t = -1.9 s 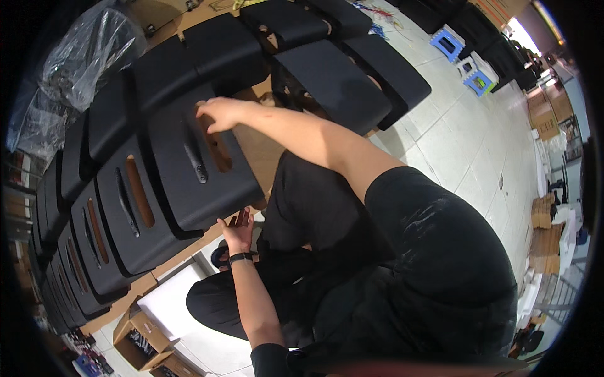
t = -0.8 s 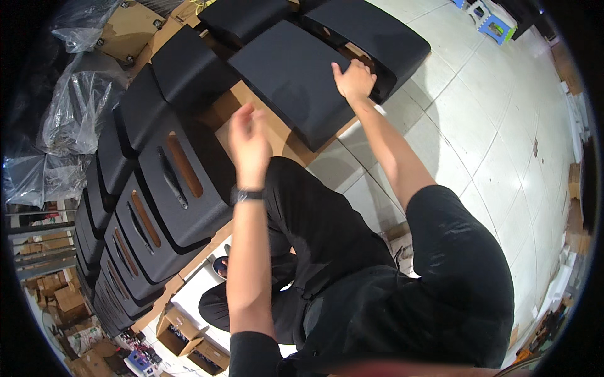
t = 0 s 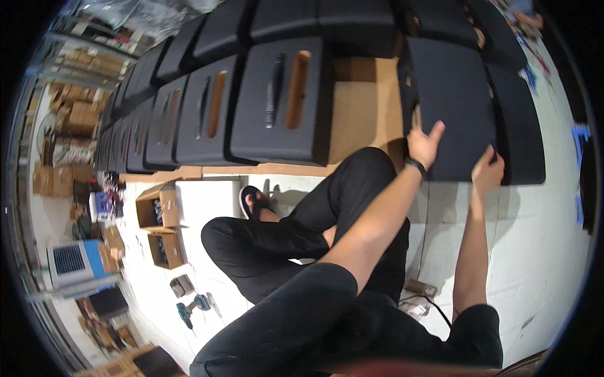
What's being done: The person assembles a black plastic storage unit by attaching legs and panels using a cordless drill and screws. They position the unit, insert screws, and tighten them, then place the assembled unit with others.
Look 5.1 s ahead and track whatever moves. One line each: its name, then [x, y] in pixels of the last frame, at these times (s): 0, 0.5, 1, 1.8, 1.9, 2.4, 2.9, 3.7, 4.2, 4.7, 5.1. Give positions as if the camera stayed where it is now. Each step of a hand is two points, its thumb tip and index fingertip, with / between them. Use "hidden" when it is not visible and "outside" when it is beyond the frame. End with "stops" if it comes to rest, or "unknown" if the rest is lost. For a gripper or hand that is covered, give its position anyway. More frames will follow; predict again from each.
black speaker cabinet with round cutouts: [449, 108] [462, 143] [478, 164] [459, 210] [463, 201] [450, 208] [468, 204] [313, 304] [309, 328] [321, 297] [315, 288]
white foam block: [208, 203] [208, 203] [208, 203] [208, 203] [208, 203] [208, 203] [208, 203] [208, 203] [208, 203] [208, 203] [222, 191]
left hand: [447, 126]/[430, 120] [449, 206]/[436, 184] [504, 154]/[483, 98] [451, 275]/[446, 218] [448, 277]/[455, 222] [411, 292]/[447, 263] [469, 174]/[441, 138] [257, 264]/[268, 235] [258, 295]/[282, 283] [231, 233]/[230, 230] [258, 213]/[243, 198]
right hand: [493, 148]/[500, 158] [492, 211]/[491, 207] [488, 217]/[478, 204] [483, 210]/[472, 199] [489, 214]/[479, 202] [490, 200]/[480, 188] [500, 193]/[489, 182] [560, 244]/[541, 209] [474, 250]/[442, 237] [432, 247]/[416, 226] [418, 229]/[404, 212]

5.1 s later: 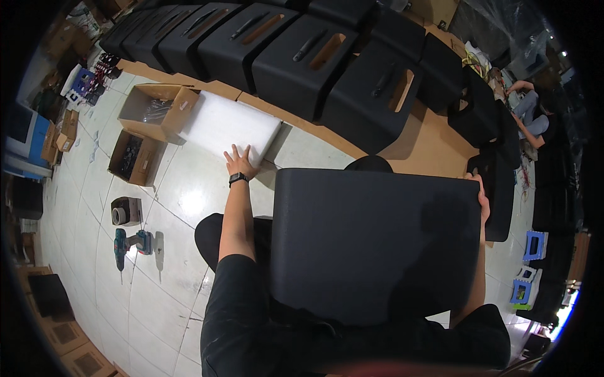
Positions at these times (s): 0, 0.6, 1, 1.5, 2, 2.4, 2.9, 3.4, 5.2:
black speaker cabinet with round cutouts: [376, 240] [365, 233] [343, 222] [244, 140] [231, 144] [221, 138] stops
white foam block: [231, 128] [245, 149] [245, 149] hidden hidden hidden hidden hidden hidden
left hand: [256, 170]/[249, 146] [262, 198]/[244, 177] [239, 234]/[229, 223] [140, 136]/[142, 137] [153, 137]/[162, 134] [171, 205]/[178, 200] [249, 325]/[251, 321] [274, 332]/[271, 328] [148, 314]/[147, 309]
right hand: [482, 192]/[469, 186] [475, 184]/[457, 174] [454, 204]/[439, 193] [351, 168]/[342, 165] [312, 157]/[309, 155] [300, 172]/[305, 166] outside outside [262, 142]/[264, 127]

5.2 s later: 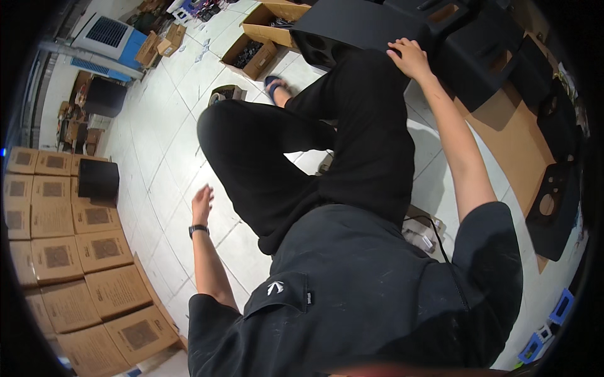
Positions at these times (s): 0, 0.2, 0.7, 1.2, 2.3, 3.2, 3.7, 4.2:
left hand: [207, 188]/[208, 186] [199, 125]/[199, 123] [215, 77]/[215, 72] [233, 73]/[232, 72] [251, 72]/[251, 71] [250, 79]/[250, 79] [253, 79]/[251, 76] [250, 67]/[251, 70]
right hand: [389, 52]/[390, 44] [391, 57]/[389, 49] [400, 53]/[399, 49] [408, 71]/[413, 65] [402, 75]/[420, 71] stops

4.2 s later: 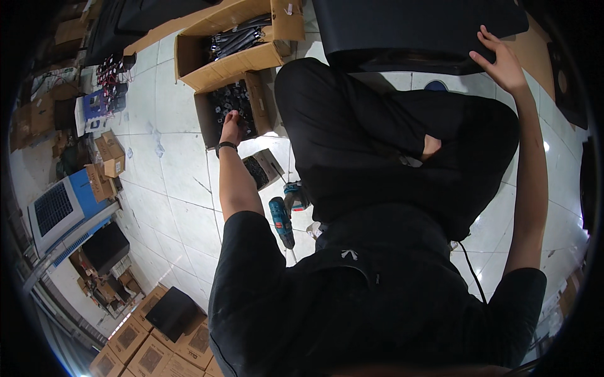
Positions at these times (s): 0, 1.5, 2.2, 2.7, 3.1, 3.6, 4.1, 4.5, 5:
small black rubber foot: hidden hidden hidden hidden [356, 18] [384, 16] stops
left hand: [236, 109]/[238, 110] [416, 19]/outside [413, 4]/outside [387, 22]/[369, 18] [374, 19]/[352, 6] [475, 46]/[484, 33] [476, 52]/[475, 39] [478, 53]/[480, 44] [484, 58]/[484, 48]
right hand: [474, 53]/[482, 33] [415, 8]/[413, 1] [435, 35]/[432, 23] [489, 45]/[487, 43] [497, 62]/[500, 50] [496, 104]/[498, 96] [493, 105]/[496, 97] [489, 62]/[493, 52] [476, 67]/[492, 44]

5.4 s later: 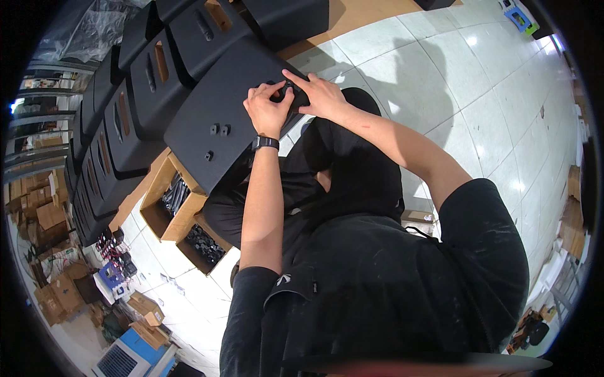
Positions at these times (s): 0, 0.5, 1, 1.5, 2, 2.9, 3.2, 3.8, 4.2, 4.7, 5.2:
small black rubber foot: [209, 156] [209, 156] [209, 156] [209, 156] [209, 156] [209, 156] [209, 156] [209, 155] [208, 170] [208, 176] [208, 176]
left hand: [290, 92]/[284, 84] [289, 93]/[282, 82] [292, 117]/[297, 92] [290, 111]/[296, 89] [289, 109]/[296, 88] [291, 93]/[283, 86] [291, 91]/[283, 85] [216, 158]/[207, 154] [216, 173]/[206, 167] [236, 181]/[197, 167] [233, 187]/[200, 168]
right hand: [301, 110]/[285, 71] [303, 108]/[285, 72] [302, 105]/[285, 70] [303, 104]/[286, 70] [305, 103]/[286, 70] [304, 102]/[287, 70] [305, 103]/[287, 70] [281, 139]/[263, 116] [243, 176]/[219, 164] [241, 179]/[215, 165] [248, 171]/[218, 183]

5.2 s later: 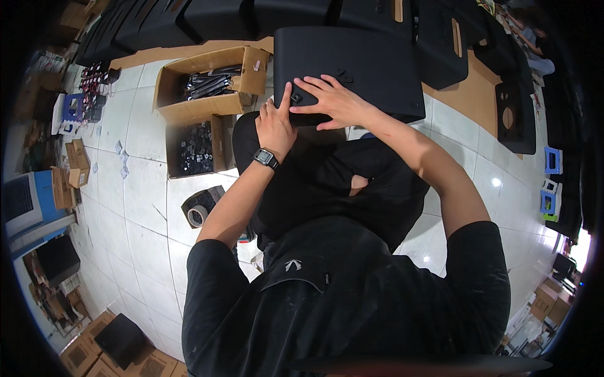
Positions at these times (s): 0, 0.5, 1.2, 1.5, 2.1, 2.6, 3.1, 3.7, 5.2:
right hand: [320, 125]/[292, 110] [315, 123]/[290, 108] [299, 103]/[296, 93] [299, 103]/[296, 95] [304, 110]/[295, 94] [314, 120]/[292, 105] [316, 127]/[291, 107] unknown

